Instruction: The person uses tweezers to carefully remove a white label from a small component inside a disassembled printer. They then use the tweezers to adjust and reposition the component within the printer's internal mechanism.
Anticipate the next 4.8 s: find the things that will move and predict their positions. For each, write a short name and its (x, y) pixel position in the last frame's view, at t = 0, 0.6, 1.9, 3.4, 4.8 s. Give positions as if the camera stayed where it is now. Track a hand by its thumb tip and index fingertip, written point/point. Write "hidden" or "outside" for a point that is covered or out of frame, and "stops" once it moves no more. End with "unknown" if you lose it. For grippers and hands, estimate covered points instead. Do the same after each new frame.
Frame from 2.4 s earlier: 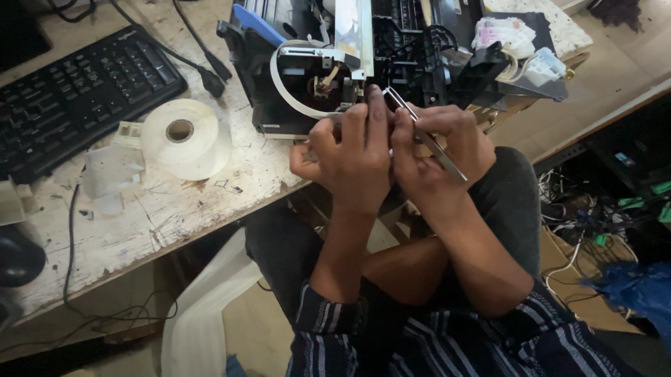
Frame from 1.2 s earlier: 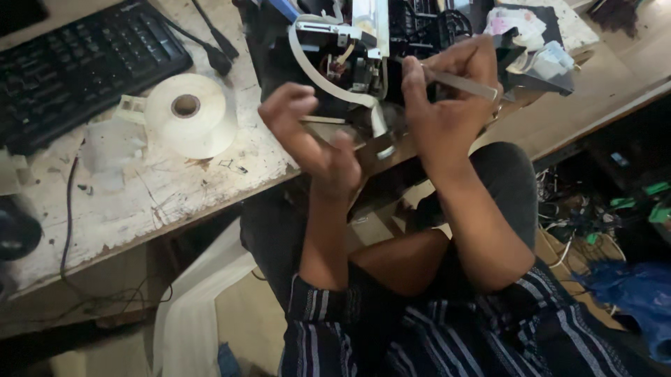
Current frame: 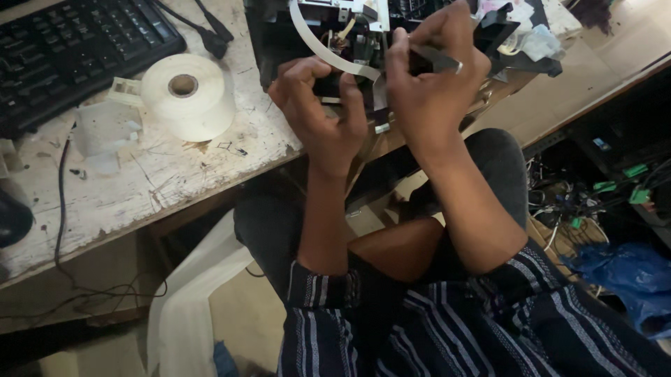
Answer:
left hand: (346, 76)/(329, 72) (346, 75)/(327, 68) (351, 68)/(367, 50) (356, 68)/(355, 53) (351, 70)/(355, 54)

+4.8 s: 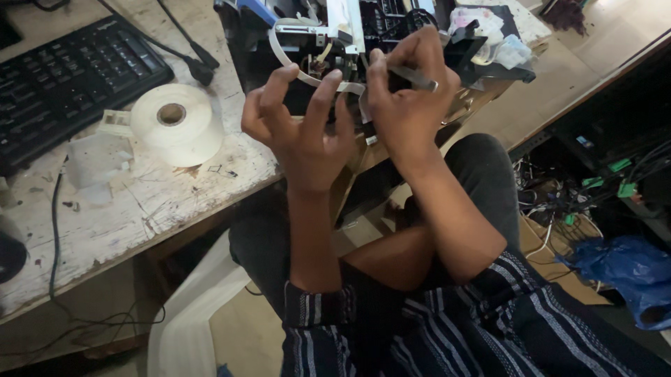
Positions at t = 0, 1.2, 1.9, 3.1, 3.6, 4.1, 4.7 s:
metal tweezers: (404, 72) (405, 72) (405, 82) (427, 112) (424, 118) (413, 117) (430, 108)
white flat ribbon cable: (315, 83) (316, 83) (317, 83) (318, 101) (317, 99) (311, 94) (310, 91)
left hand: (334, 93)/(335, 79) (338, 90)/(336, 77) (338, 93)/(335, 81) (353, 94)/(364, 79) (362, 88)/(359, 90) (356, 89)/(351, 83) (355, 88)/(351, 84)
right hand: (379, 48)/(400, 64) (381, 47)/(403, 62) (382, 55)/(398, 71) (402, 95)/(427, 102) (395, 106)/(424, 107) (381, 103)/(390, 89) (391, 93)/(411, 90)

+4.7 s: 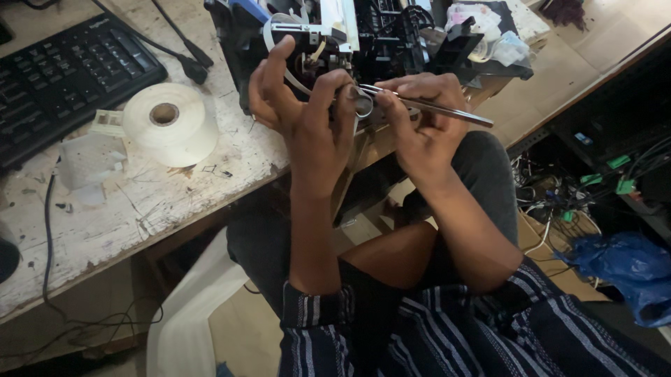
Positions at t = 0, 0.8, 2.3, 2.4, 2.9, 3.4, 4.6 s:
metal tweezers: (425, 106) (422, 106) (458, 74) (457, 71) (444, 71) (443, 79) (401, 129)
left hand: (348, 87)/(344, 82) (346, 88)/(346, 82) (305, 101)/(318, 97) (311, 103)/(323, 105) (359, 108)/(365, 97) (374, 96)/(365, 90) (368, 92)/(352, 85)
right hand: (385, 91)/(404, 88) (379, 90)/(403, 91) (414, 60)/(442, 63) (414, 58)/(442, 61) (402, 57)/(426, 62) (398, 62)/(423, 67) (374, 100)/(394, 113)

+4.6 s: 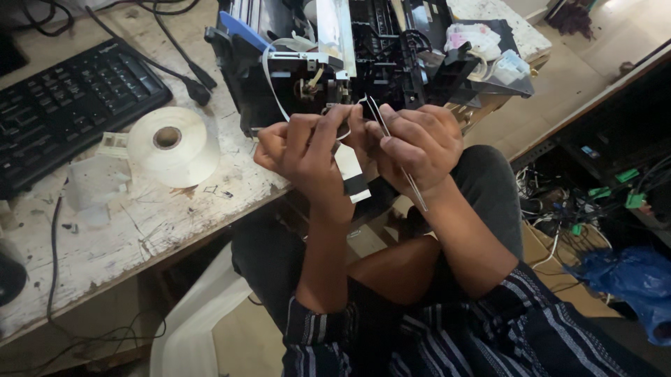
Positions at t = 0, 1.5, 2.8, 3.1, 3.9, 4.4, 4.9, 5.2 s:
metal tweezers: (396, 153) (388, 150) (389, 163) (385, 163) (385, 161) (386, 162) (393, 166) (408, 149)
left hand: (363, 116)/(348, 109) (355, 114)/(347, 106) (356, 115)/(347, 111) (352, 115)/(344, 108) (354, 117)/(346, 112) (356, 117)/(349, 113) (357, 117)/(347, 108) (348, 117)/(341, 106)
right hand: (369, 124)/(388, 137) (364, 118)/(379, 131) (359, 133)/(378, 143) (363, 135)/(375, 148) (359, 135)/(375, 144) (358, 128)/(375, 142) (364, 136)/(379, 145) (378, 125)/(403, 143)

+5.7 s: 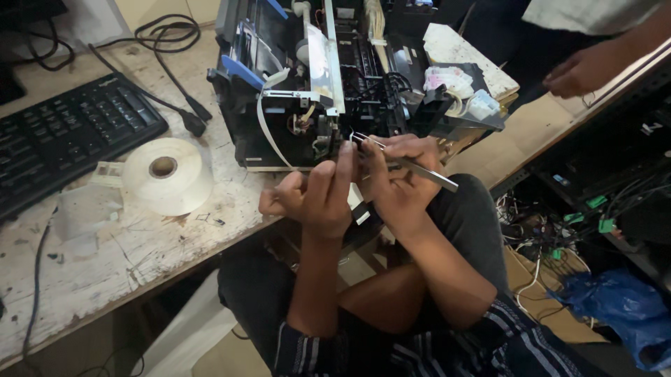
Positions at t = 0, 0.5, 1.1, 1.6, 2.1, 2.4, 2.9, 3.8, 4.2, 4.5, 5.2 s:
metal tweezers: (405, 161) (402, 158) (401, 158) (411, 155) (416, 165) (414, 166) (403, 186) (400, 183) (415, 176) (421, 167) (422, 173)
white flat ribbon cable: (287, 163) (292, 168) (297, 169) (285, 158) (297, 155) (296, 153) (293, 150) (299, 151) (297, 151) (295, 159) (299, 151)
right hand: (370, 147)/(393, 150) (366, 138)/(386, 144) (365, 136)/(385, 148) (371, 139)/(395, 145) (376, 145)/(402, 153) (375, 148)/(398, 155) (367, 165)/(390, 178) (367, 157)/(389, 173) (379, 155)/(404, 165) (385, 153)/(409, 158) (386, 156)/(412, 162)

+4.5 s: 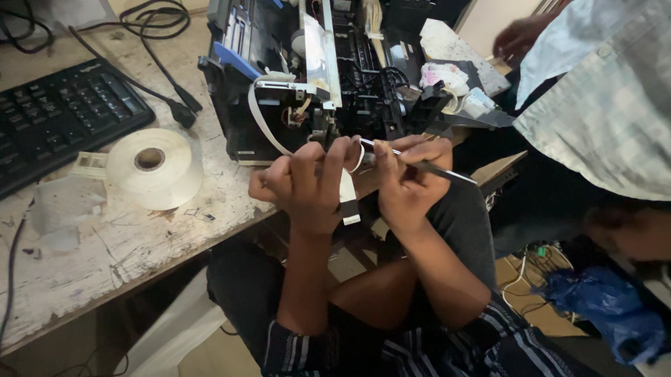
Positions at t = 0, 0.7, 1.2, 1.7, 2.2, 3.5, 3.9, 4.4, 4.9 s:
metal tweezers: (417, 161) (418, 168) (414, 176) (413, 179) (415, 177) (408, 173) (383, 177) (361, 161) (364, 151)
white flat ribbon cable: (286, 152) (290, 144) (293, 143) (291, 143) (287, 146) (287, 141) (290, 141) (290, 137) (289, 129)
left hand: (352, 140)/(343, 140) (357, 148)/(351, 133) (355, 150)/(356, 134) (357, 154)/(357, 137) (362, 153)/(355, 138) (349, 152)/(342, 149) (345, 158)/(344, 146) (328, 172)/(338, 130) (324, 140)/(321, 116)
right hand: (380, 147)/(405, 152) (381, 150)/(408, 156) (378, 154)/(403, 165) (377, 156)/(405, 166) (377, 154)/(401, 166) (376, 148)/(402, 162) (361, 149)/(368, 158) (343, 140)/(358, 155) (338, 118)/(357, 141)

